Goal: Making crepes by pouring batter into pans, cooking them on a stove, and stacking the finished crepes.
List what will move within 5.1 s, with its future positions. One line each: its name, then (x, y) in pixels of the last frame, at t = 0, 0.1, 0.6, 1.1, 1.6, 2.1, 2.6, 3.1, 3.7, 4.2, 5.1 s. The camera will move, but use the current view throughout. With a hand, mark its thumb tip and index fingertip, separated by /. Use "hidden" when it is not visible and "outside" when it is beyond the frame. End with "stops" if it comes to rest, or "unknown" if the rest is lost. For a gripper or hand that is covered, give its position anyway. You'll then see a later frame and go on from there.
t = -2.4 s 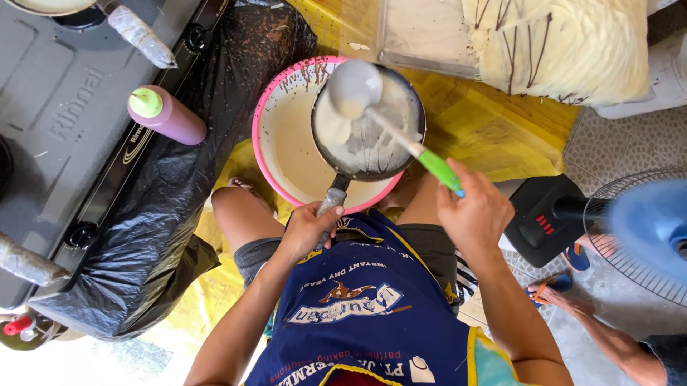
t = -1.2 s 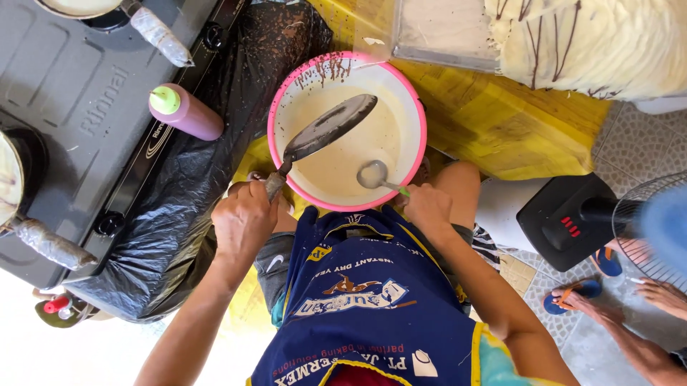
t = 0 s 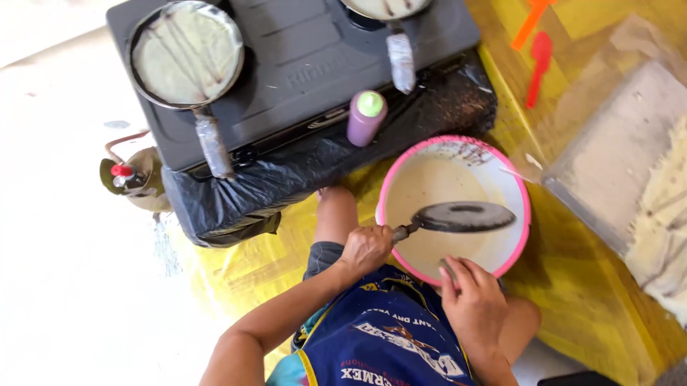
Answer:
small frying pan with wrapped handle: (464, 217) (456, 212) (455, 206) (209, 42) (189, 49) (190, 56) (191, 63) stops
small frying pan with wrapped handle: (187, 54) (187, 54) (195, 58) outside (492, 142) outside outside (636, 93) (281, 135) (392, 194) (372, 152)
ladle with green handle: (447, 268) (466, 292) stops
purple squeeze bottle with green cap: (366, 118) (366, 118) (366, 118) (366, 118) (366, 118) (366, 118) (366, 118) (366, 118) (367, 122) (453, 246) (483, 178)
left hand: (389, 234)/(382, 239) (385, 233)/(382, 236) (363, 208)/(357, 208) (237, 136)/(242, 150) (174, 127)/(214, 136) (273, 210)/(299, 225) (314, 207)/(327, 222) (414, 236)/(413, 229) (304, 251)/(298, 248) (352, 265)/(347, 278) (341, 253)/(337, 262)
right hand: (445, 267)/(447, 258) (416, 253)/(418, 244) (196, 117)/(201, 137) (388, 128)/(363, 126) (533, 274)/(501, 242) outside outside (613, 197)/(641, 203) (351, 151)/(401, 112) (426, 261)/(448, 228) (459, 191)/(497, 164)

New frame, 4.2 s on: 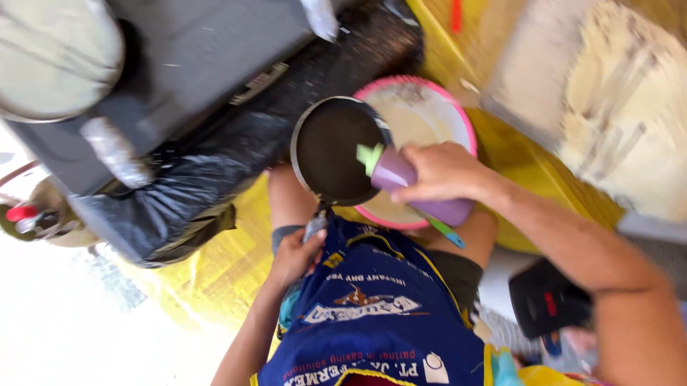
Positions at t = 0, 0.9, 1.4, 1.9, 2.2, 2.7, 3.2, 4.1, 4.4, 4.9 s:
small frying pan with wrapped handle: (341, 150) (310, 110) (230, 100) (449, 159) (506, 207) (530, 242) (399, 146) (393, 139) (401, 132) (386, 123)
ladle with green handle: (442, 228) (442, 228) (442, 228) (442, 228) (441, 227) (439, 225) (436, 223) (460, 192) (460, 175) (477, 143)
purple squeeze bottle with green cap: (413, 182) (426, 105) (345, 90) (280, 77) stops
left hand: (322, 232)/(321, 246) (307, 223)/(306, 233) (267, 236)/(263, 250) (388, 255)/(375, 269) (430, 274)/(415, 277) (452, 285)/(436, 284) (363, 230)/(350, 247) (351, 192)/(335, 208) (358, 182)/(349, 200) (349, 200)/(356, 217)
right hand: (392, 204)/(405, 167) (406, 125)/(435, 88) (354, 86)/(354, 50) (587, 207)/(585, 218) (591, 285)/(579, 266) (517, 321)/(517, 313) (434, 232)/(458, 210) (503, 232)/(508, 213) (505, 219)/(503, 200) (524, 194)/(522, 172)

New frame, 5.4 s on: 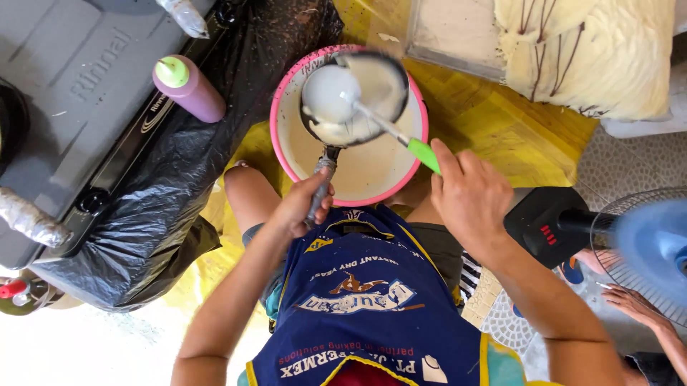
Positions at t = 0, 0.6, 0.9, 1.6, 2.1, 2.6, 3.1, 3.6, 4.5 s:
small frying pan with wrapped handle: (354, 99) (385, 130) (395, 125) (361, 129) (350, 132) (320, 132) outside outside (169, 1)
small frying pan with wrapped handle: (179, 13) (179, 13) (179, 13) (179, 13) (179, 13) (179, 13) outside (417, 20) outside
ladle with green handle: (386, 127) (433, 120) (423, 121) (389, 186) (392, 189) (404, 193) stops
left hand: (325, 167)/(333, 191) (339, 203)/(334, 214) (350, 205)/(346, 217) (303, 200)/(280, 206) (297, 190)/(281, 196) (313, 197)/(307, 207) (197, 0)/(222, 34) outside (308, 136)/(336, 148)
right hand: (447, 168)/(435, 147) (469, 172)/(477, 148) (469, 171)/(475, 149) (415, 204)/(411, 192) (394, 200)/(401, 189) outside/(200, 5) outside (461, 119)/(449, 129) (582, 71)/(633, 25)

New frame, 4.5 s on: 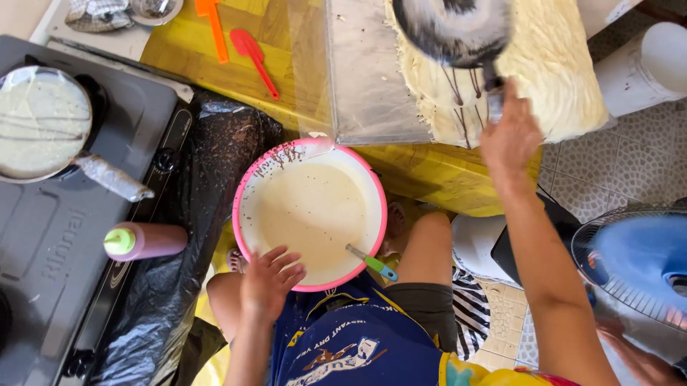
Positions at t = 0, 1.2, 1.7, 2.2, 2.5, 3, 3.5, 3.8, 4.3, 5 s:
small frying pan with wrapped handle: (453, 24) (200, 280) (293, 247) (188, 256) outside (234, 249) (267, 229) (273, 224) (242, 218) (291, 214)
ladle with green handle: (371, 262) (371, 262) (371, 262) (371, 262) (368, 256) (362, 249) (372, 231) (341, 245) (312, 214) (316, 232)
purple squeeze bottle with green cap: (146, 240) (277, 267) (342, 262) (243, 218) (127, 253) (139, 248) stops
left hand: (254, 250)/(286, 249) (240, 357)/(242, 372) (303, 319)/(302, 329) (241, 345)/(245, 350) outside (260, 341)/(255, 361) (257, 306)/(241, 318) (260, 288)/(264, 304) (240, 289)/(255, 305) (278, 274)/(293, 293)
right hand: (489, 121)/(513, 78) (254, 301)/(263, 244) (332, 291)/(347, 252) (230, 241)/(237, 193) (131, 279)/(123, 233) (390, 272)/(388, 251) (419, 241)/(415, 231) (392, 264)/(382, 242) (374, 241)/(354, 223) (372, 269)/(361, 241)

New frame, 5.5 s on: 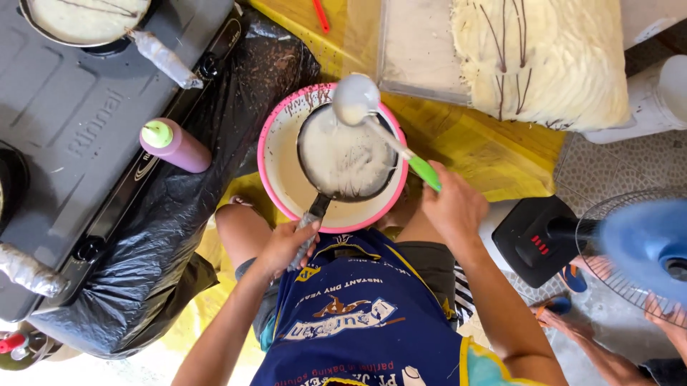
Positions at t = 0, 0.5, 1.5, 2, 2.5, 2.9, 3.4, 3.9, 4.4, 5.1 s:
small frying pan with wrapped handle: (9, 261) (9, 261) (9, 261) (9, 261) outside (229, 68) (515, 46) (520, 18) (396, 0) (126, 233)
small frying pan with wrapped handle: (348, 151) (333, 158) (323, 156) (302, 164) (147, 95) outside outside stops
ladle with green handle: (395, 144) (399, 152) (377, 212) (381, 213) (385, 214) stops
left hand: (318, 221)/(317, 238) (312, 226)/(301, 239) (278, 232)/(276, 236) (288, 236)/(288, 239) (177, 227)/(186, 230) (9, 248)/(46, 247) (34, 300)/(100, 277) (142, 300)/(182, 293) (303, 219)/(288, 196) (217, 311)/(215, 315)
right hand: (426, 186)/(429, 164) (430, 189)/(433, 170) (378, 221)/(389, 207) (110, 268)/(120, 242) outside (338, 164)/(317, 165) (491, 158)/(497, 150) (549, 107)/(560, 74) (430, 100)/(409, 117) (165, 166)/(168, 120)

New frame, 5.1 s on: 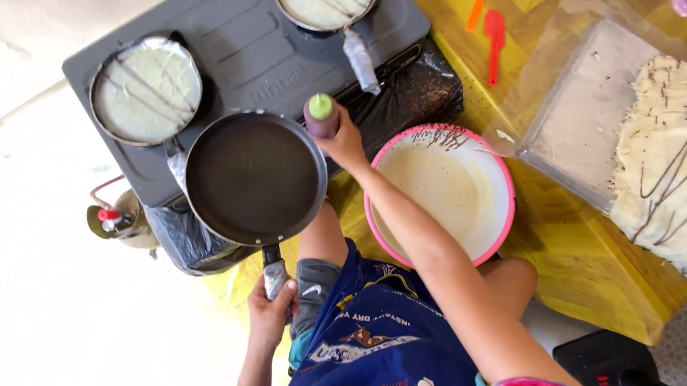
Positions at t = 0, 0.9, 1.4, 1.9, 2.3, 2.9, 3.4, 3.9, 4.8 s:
small frying pan with wrapped handle: (257, 178) (448, 217) (328, 159) (266, 176) (396, 189) (422, 182) (419, 166) (431, 163) (473, 202)
ladle with green handle: (468, 273) (468, 273) (468, 273) (464, 262) (462, 254) (511, 244) (519, 209) (521, 213) (538, 218)
purple squeeze bottle with green cap: (321, 116) (514, 243) (438, 164) (319, 121) stops
left hand: (294, 280)/(289, 282) (411, 284)/(396, 290) (337, 259)/(329, 273) (316, 291)/(312, 294) (374, 260)/(360, 280) (385, 230)/(367, 237) (388, 215)/(380, 229) (408, 249)/(404, 254) (421, 261)/(407, 262)
right hand: (309, 138)/(330, 103) (502, 251)/(521, 231) (419, 180)/(448, 143) (343, 163)/(369, 118) (473, 265)/(474, 274) (544, 287)/(544, 269) (542, 260)/(545, 237) (551, 268)/(550, 245) (541, 272)/(555, 253)

